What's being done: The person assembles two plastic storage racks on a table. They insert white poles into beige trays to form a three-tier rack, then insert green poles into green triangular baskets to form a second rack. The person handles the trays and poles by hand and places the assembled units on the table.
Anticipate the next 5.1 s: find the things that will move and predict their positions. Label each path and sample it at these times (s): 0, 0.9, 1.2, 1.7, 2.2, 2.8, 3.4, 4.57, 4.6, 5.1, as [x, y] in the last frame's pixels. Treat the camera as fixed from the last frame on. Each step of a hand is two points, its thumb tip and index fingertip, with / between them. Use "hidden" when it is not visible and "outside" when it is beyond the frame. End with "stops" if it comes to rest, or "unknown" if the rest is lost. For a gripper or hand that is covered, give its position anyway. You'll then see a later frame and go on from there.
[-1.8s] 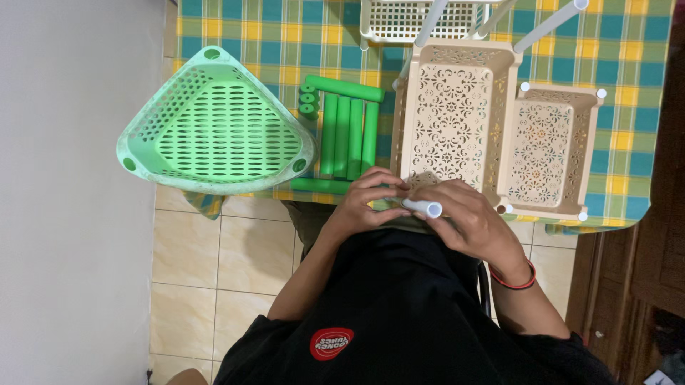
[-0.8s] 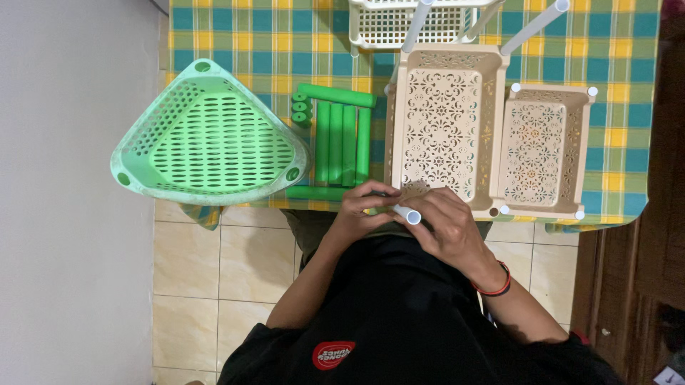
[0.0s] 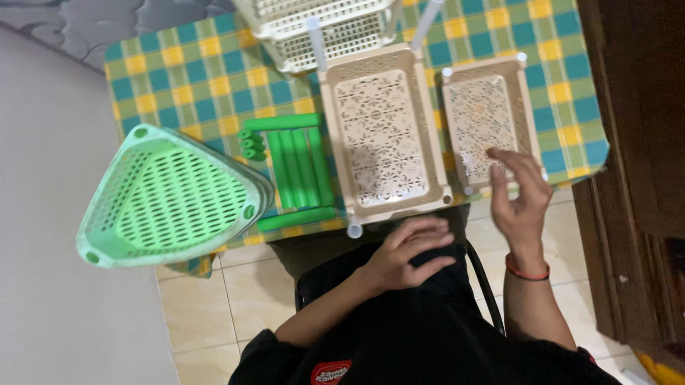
white pole: hidden hidden hidden [520, 129] [555, 105] [517, 144] [466, 171] [452, 197] [452, 197] [459, 200]
left hand: [452, 267]/[455, 239] [530, 182]/[530, 139] [509, 186]/[525, 146] [515, 183]/[523, 137] [551, 158]/[561, 105] [496, 159]/[500, 137] [458, 193]/[453, 172] [439, 207]/[439, 191] [440, 207]/[439, 191] [436, 239]/[430, 209]
right hand: [496, 166]/[494, 154] [532, 179]/[531, 161] [530, 169]/[529, 145] [533, 141]/[533, 130] [591, 133]/[588, 125] [551, 148]/[553, 129] [466, 184]/[462, 166] [451, 211]/[450, 192] [450, 210]/[450, 192] [448, 233]/[445, 189]

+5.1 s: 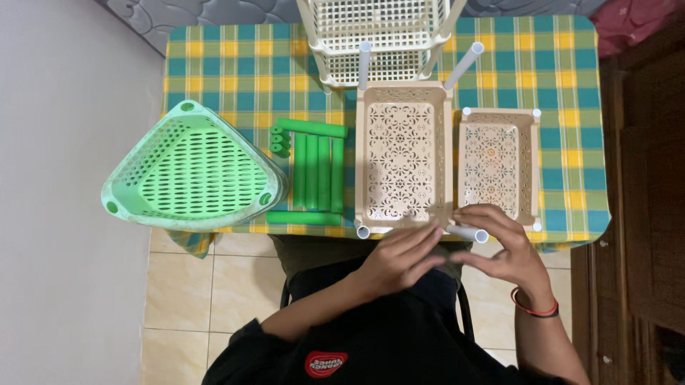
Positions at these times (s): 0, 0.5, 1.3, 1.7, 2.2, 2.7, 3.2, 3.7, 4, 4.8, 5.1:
beige tiered rack with white legs: [404, 157] [404, 157] [415, 168] [418, 182] [434, 188] [429, 196] [425, 196] [426, 188] [423, 174] [424, 151] [417, 154]
white pole: [363, 230] [363, 230] [362, 211] [355, 156] [325, 111] [347, 101] [343, 101] [322, 99] [321, 114] [334, 89] [323, 100]
white pole: [468, 232] [468, 236] [492, 221] [506, 176] [390, 148] [327, 121] [325, 122] [341, 162] [365, 225] [346, 201] [335, 218]
left hand: [440, 263]/[440, 233] [368, 241]/[340, 218] [370, 236]/[365, 210] [364, 207]/[358, 179] [333, 160]/[343, 143] [343, 147]/[355, 133] [343, 147]/[354, 134] [329, 142]/[340, 134] [328, 150]/[334, 130] [343, 121]/[343, 103] [342, 127]/[337, 106]
right hand: [452, 259]/[457, 217] [471, 183]/[461, 170] [458, 112]/[464, 83] [481, 111]/[477, 93] [536, 151]/[545, 122] [525, 196]/[543, 162] [517, 195]/[535, 161] [527, 184]/[543, 153] [528, 188]/[541, 158] [505, 188]/[522, 167] [537, 181]/[555, 155]

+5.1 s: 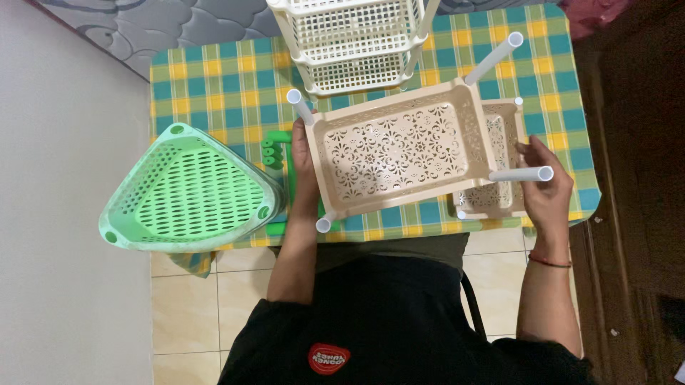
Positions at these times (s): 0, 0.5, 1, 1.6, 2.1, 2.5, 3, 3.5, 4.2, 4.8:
beige tiered rack with white legs: [396, 152] [405, 148] [429, 135] [430, 131] [393, 163] stops
beige tray with white corner caps: [497, 158] [503, 152] [582, 128] [665, 69] [615, 67] [447, 76] [336, 68] [343, 109] [346, 55] [330, 9]
white pole: [301, 108] [309, 102] [352, 78] [355, 77] [357, 69] stops
white pole: [325, 222] [323, 211] [355, 178] [363, 170] [357, 168] stops
left hand: [323, 133]/[316, 113] [329, 132]/[323, 112] [359, 108]/[356, 90] [350, 108]/[345, 85] [372, 156]/[358, 111] [368, 142]/[311, 76] [256, 108]/[222, 60] [277, 143]/[247, 101] [270, 114]/[249, 69] [227, 98]/[232, 53]
right hand: [518, 168]/[532, 141] [524, 166]/[536, 139] [590, 156]/[609, 145] [669, 131]/[670, 113] [624, 126]/[662, 92] [450, 145]/[482, 130] [523, 109]/[577, 59] [469, 143]/[494, 94] [482, 118]/[509, 70] [467, 110]/[510, 40]

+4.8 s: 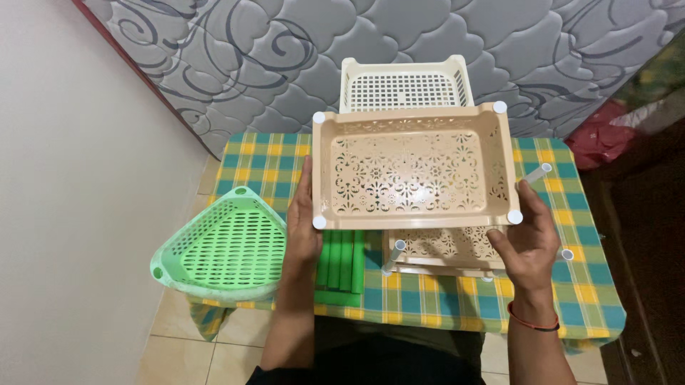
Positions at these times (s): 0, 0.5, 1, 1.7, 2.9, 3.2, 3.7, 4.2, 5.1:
beige tray with white corner caps: [412, 169] [422, 186] [413, 193] [421, 195] [448, 223] [468, 229] [434, 186] [427, 198] [499, 186]
left hand: [303, 195]/[310, 163] [353, 242]/[316, 164] [363, 216]/[302, 167] [403, 226]/[377, 202] [408, 230]/[405, 201] [387, 230]/[334, 170] [361, 206]/[328, 162] [335, 198]/[337, 171] [397, 198]/[401, 165]
right hand: [489, 230]/[522, 184] [503, 214]/[535, 180] [501, 212]/[523, 178] [454, 222]/[473, 194] [478, 252]/[562, 229] [514, 249]/[589, 208] [512, 201]/[542, 166] [511, 198]/[505, 183] [643, 225]/[616, 200]

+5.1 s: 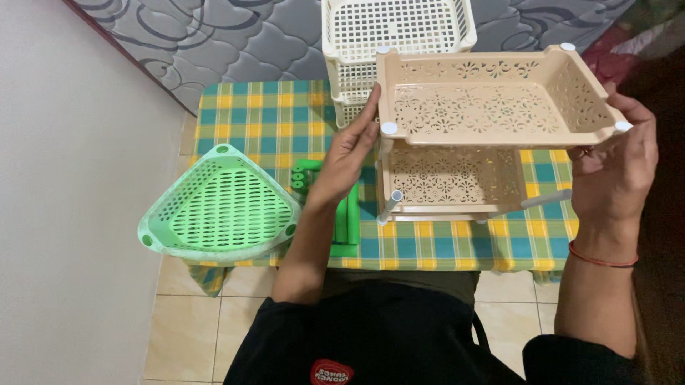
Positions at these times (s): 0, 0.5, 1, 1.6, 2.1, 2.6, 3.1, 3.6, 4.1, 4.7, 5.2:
beige tray with white corner caps: [487, 102] [482, 125] [479, 140] [480, 145] [485, 147] [484, 144] [478, 147] [481, 148] [495, 147] [483, 147] [476, 146]
left hand: [376, 126]/[379, 88] [390, 175]/[383, 129] [391, 195]/[385, 147] [394, 196]/[387, 150] [402, 215]/[392, 183] [401, 210]/[398, 180] [395, 211]/[400, 184] [398, 210]/[402, 185] [414, 220]/[403, 190] [529, 211]/[584, 190] [535, 207]/[573, 178]
right hand: [640, 129]/[614, 106] [567, 169]/[581, 131] [560, 183]/[576, 145] [561, 188]/[576, 152] [595, 203]/[601, 164] [418, 211]/[414, 189] [397, 205]/[402, 189] [403, 205]/[404, 190] [439, 218]/[455, 193] [544, 207]/[597, 175] [542, 204]/[573, 182]

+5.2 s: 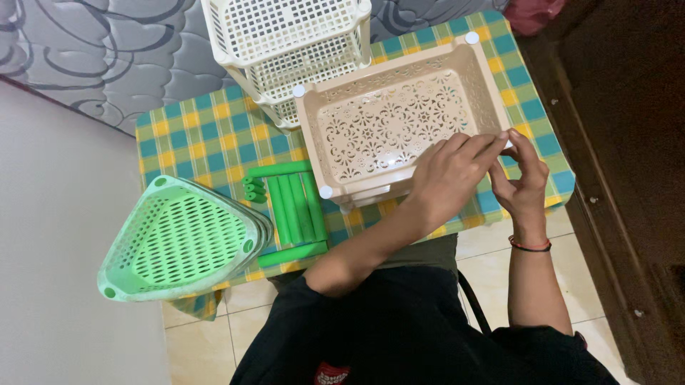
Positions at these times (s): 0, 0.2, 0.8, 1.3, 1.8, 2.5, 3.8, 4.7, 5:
beige tiered rack with white legs: [387, 180] [387, 180] [387, 180] [395, 177] [383, 178] [445, 201] [465, 194] [419, 185] [389, 180]
beige tray with white corner caps: [401, 120] [401, 121] [398, 123] [416, 116] [465, 109] [508, 82] [501, 91] [424, 98] [389, 93]
white pole: hidden hidden hidden hidden [353, 111] [444, 141] [503, 176] [529, 158] [486, 135]
white pole: hidden hidden hidden hidden [409, 214] [527, 225] hidden hidden hidden
left hand: [476, 168]/[504, 131] [475, 168]/[504, 134] [421, 207]/[422, 182] [328, 124]/[307, 93] [354, 125]/[349, 100] [447, 158]/[447, 123] [411, 126]/[383, 82] [334, 183]/[303, 114] [317, 188]/[289, 123]
right hand: [490, 159]/[512, 131] [491, 158]/[512, 131] [509, 160]/[541, 125] [386, 172]/[380, 138] [408, 166]/[399, 110] [495, 142]/[479, 104] [551, 112]/[536, 101] [546, 89]/[540, 91] [507, 73]/[498, 64]

